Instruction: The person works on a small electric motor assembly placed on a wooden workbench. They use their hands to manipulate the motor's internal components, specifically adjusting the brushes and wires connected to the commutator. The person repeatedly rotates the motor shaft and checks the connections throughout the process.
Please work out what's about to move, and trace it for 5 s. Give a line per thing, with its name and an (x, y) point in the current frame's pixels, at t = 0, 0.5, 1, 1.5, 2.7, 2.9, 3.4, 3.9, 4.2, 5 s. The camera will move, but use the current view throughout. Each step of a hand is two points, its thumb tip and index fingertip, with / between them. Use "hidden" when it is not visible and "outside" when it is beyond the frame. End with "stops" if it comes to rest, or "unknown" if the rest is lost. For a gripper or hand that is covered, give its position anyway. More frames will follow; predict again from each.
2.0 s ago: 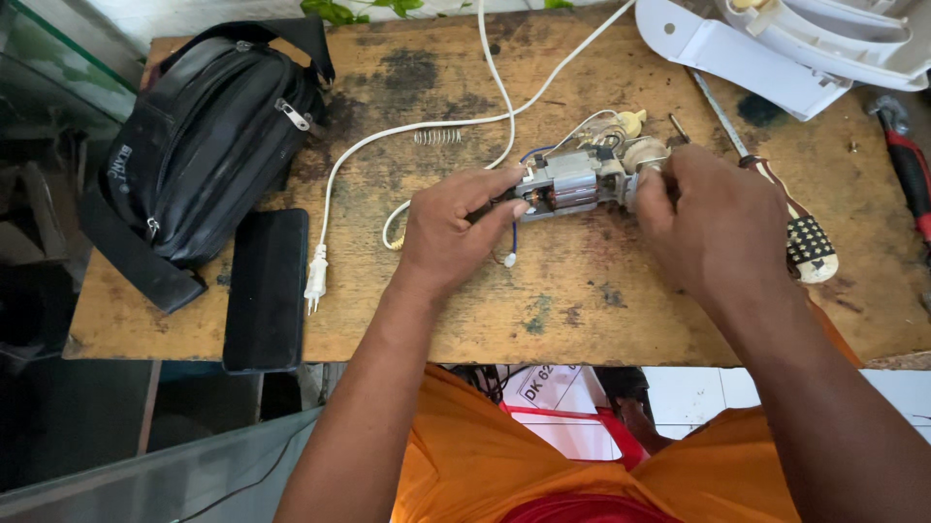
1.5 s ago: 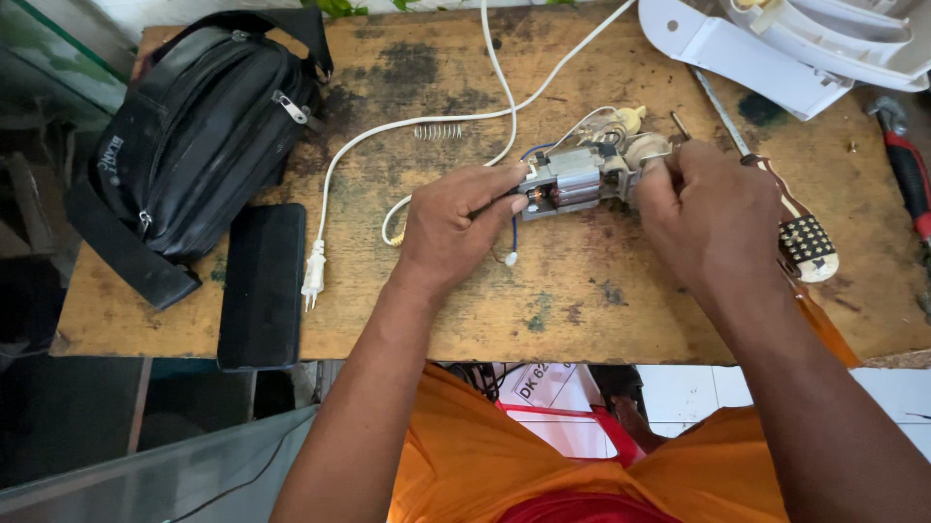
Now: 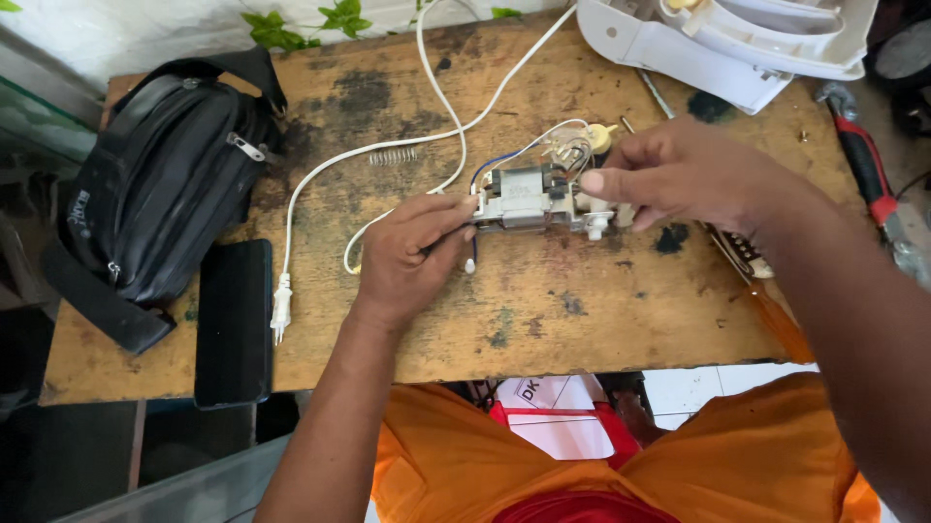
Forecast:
small electric motor assembly with wires and switch: (527, 199) (528, 200) (532, 203) (532, 201) (535, 231) (533, 226) (531, 232) (530, 227) (530, 217) (529, 216)
left hand: (469, 228)/(474, 209) (469, 229)/(473, 208) (468, 238)/(475, 210) (473, 231)/(476, 207) (513, 261)/(496, 188) (511, 258)/(493, 183) (511, 265)/(494, 190) (514, 259)/(496, 194) (509, 249)/(493, 184) (510, 247)/(495, 183)
right hand: (587, 179)/(605, 209) (622, 196)/(605, 206) (625, 222)/(607, 195) (626, 192)/(610, 191) (617, 272)/(608, 219) (618, 267)/(608, 204) (611, 263)/(604, 212) (598, 269)/(613, 248) (618, 220)/(617, 224) (618, 219)/(614, 227)

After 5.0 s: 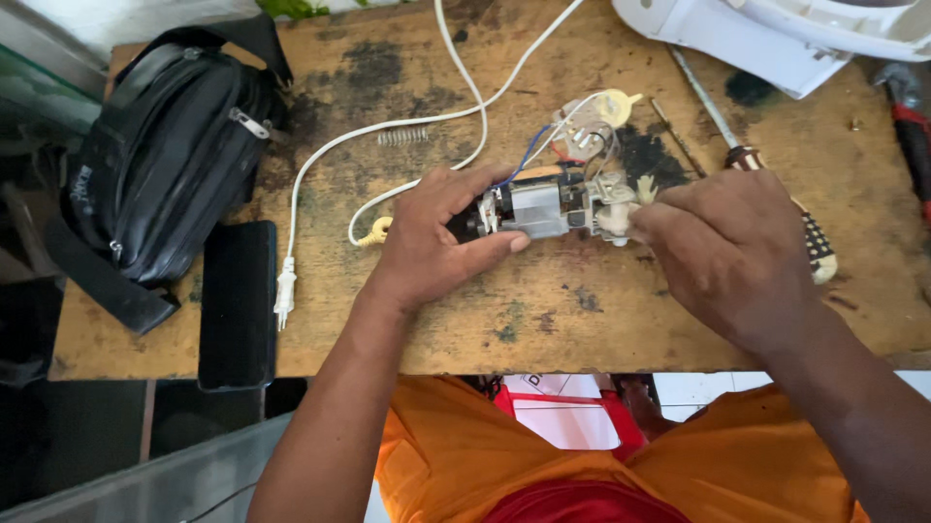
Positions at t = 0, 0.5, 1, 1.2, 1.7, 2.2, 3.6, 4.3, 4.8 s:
small electric motor assembly with wires and switch: (544, 206) (548, 215) (547, 216) (547, 217) (547, 216) (546, 218) (544, 221) (543, 206) (566, 210)
left hand: (522, 239)/(509, 170) (525, 245)/(512, 178) (527, 252)/(507, 168) (528, 252)/(506, 169) (525, 254)/(504, 169) (525, 254)/(504, 168) (490, 203)/(501, 181) (494, 172)/(502, 184) (571, 165)/(591, 144)
right hand: (641, 213)/(637, 222) (677, 230)/(675, 214) (654, 201)/(636, 190) (641, 207)/(620, 198) (640, 210)/(620, 199) (639, 247)/(622, 216) (635, 248)/(619, 238) (619, 225)/(600, 195) (614, 226)/(602, 196)

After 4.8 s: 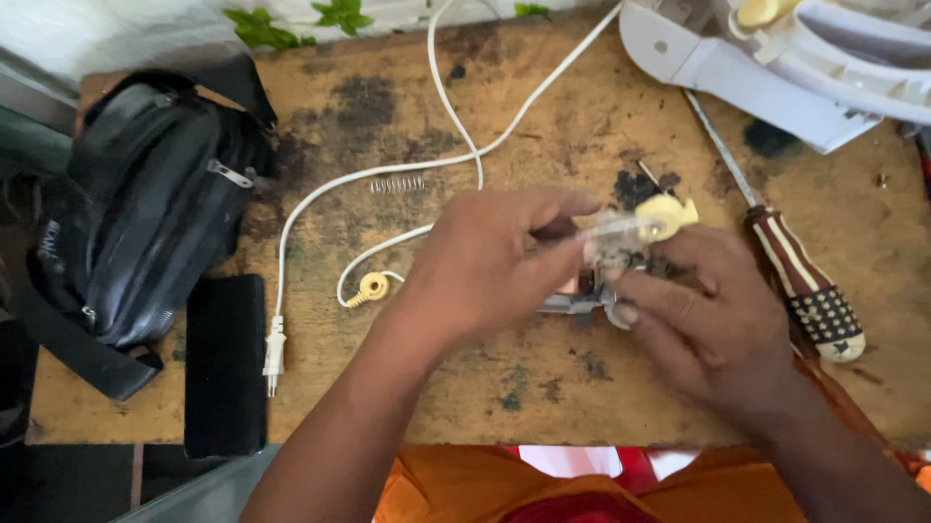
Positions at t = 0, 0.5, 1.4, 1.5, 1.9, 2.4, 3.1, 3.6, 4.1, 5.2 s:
small electric motor assembly with wires and switch: (576, 288) (557, 287) (558, 288) (560, 286) (560, 285) (564, 289) (564, 288) (558, 288) (562, 286) (560, 279)
left hand: (582, 246)/(603, 215) (589, 225)/(603, 199) (587, 232)/(599, 182) (591, 229)/(602, 181) (592, 229)/(599, 182) (594, 239)/(600, 165) (586, 232)/(598, 170) (587, 233)/(592, 183) (564, 327)/(574, 184) (554, 315)/(557, 258)
right hand: (627, 305)/(615, 274) (643, 256)/(651, 235) (635, 255)/(655, 250) (632, 259)/(654, 246) (630, 258)/(651, 245) (632, 260)/(651, 250) (639, 259)/(650, 251) (611, 262)/(661, 213) (610, 251)/(622, 244) (602, 245)/(614, 256)

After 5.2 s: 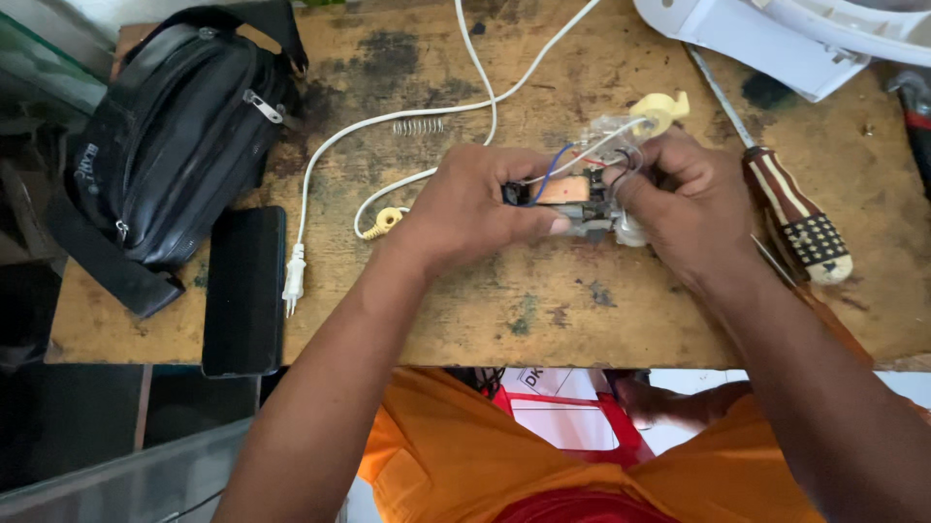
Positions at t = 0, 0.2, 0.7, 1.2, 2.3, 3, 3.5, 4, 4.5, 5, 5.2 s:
left hand: (564, 226)/(569, 176) (556, 222)/(555, 174) (562, 225)/(549, 207) (559, 225)/(525, 210) (563, 226)/(546, 206) (562, 226)/(557, 197) (550, 231)/(553, 191) (513, 240)/(490, 140) (532, 220)/(521, 213) (516, 217)/(519, 214) (515, 215)/(516, 214)
right hand: (609, 173)/(621, 182) (637, 172)/(635, 160) (615, 190)/(618, 203) (613, 179)/(611, 193) (625, 213)/(620, 191) (615, 212)/(616, 202) (606, 219)/(613, 210) (617, 215)/(612, 189) (617, 210)/(613, 191) (618, 197)/(608, 203) (616, 201)/(609, 195)

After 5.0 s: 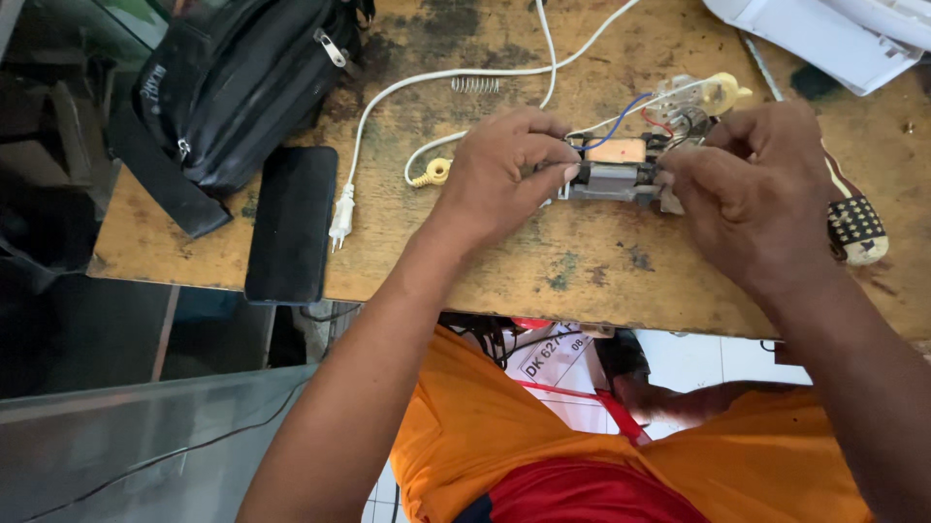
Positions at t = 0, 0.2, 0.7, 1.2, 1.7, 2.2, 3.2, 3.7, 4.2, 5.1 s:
left hand: (573, 168)/(576, 165) (573, 165)/(572, 165) (527, 155)/(530, 119) (517, 132)/(526, 121) (513, 130)/(534, 102) (539, 155)/(545, 118) (565, 129)/(567, 138) (565, 120)/(565, 125) (566, 118)/(531, 143) (527, 148)/(557, 122)
right hand: (673, 157)/(665, 160) (671, 161)/(667, 153) (718, 177)/(730, 152) (737, 173)/(733, 162) (736, 175)/(735, 161) (732, 174)/(733, 158) (727, 176)/(733, 155) (721, 176)/(732, 151) stops

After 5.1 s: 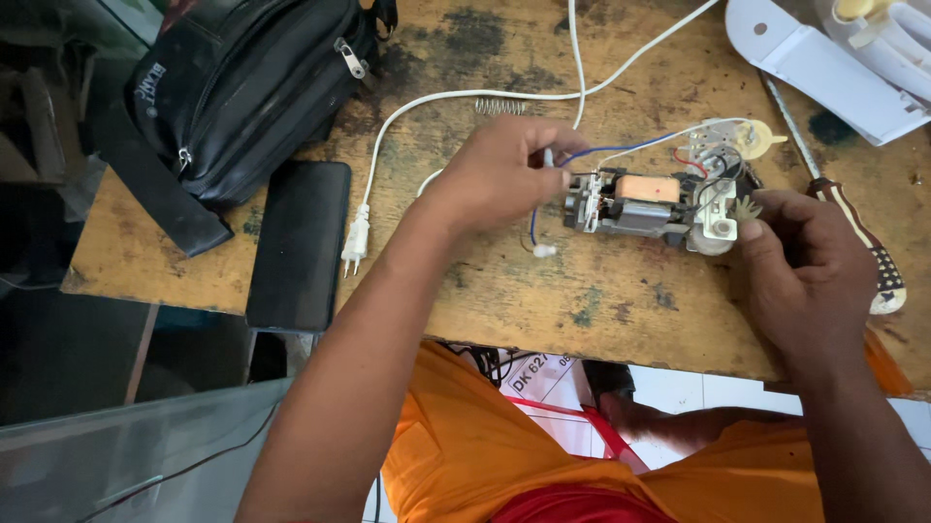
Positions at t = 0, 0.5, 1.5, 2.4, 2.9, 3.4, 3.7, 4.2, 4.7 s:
left hand: (563, 180)/(593, 154) (550, 184)/(571, 132) (584, 163)/(597, 150) (590, 148)/(596, 130) (586, 167)/(599, 113) (597, 164)/(611, 121) (602, 161)/(617, 122) (604, 157)/(621, 117) (602, 157)/(621, 135)

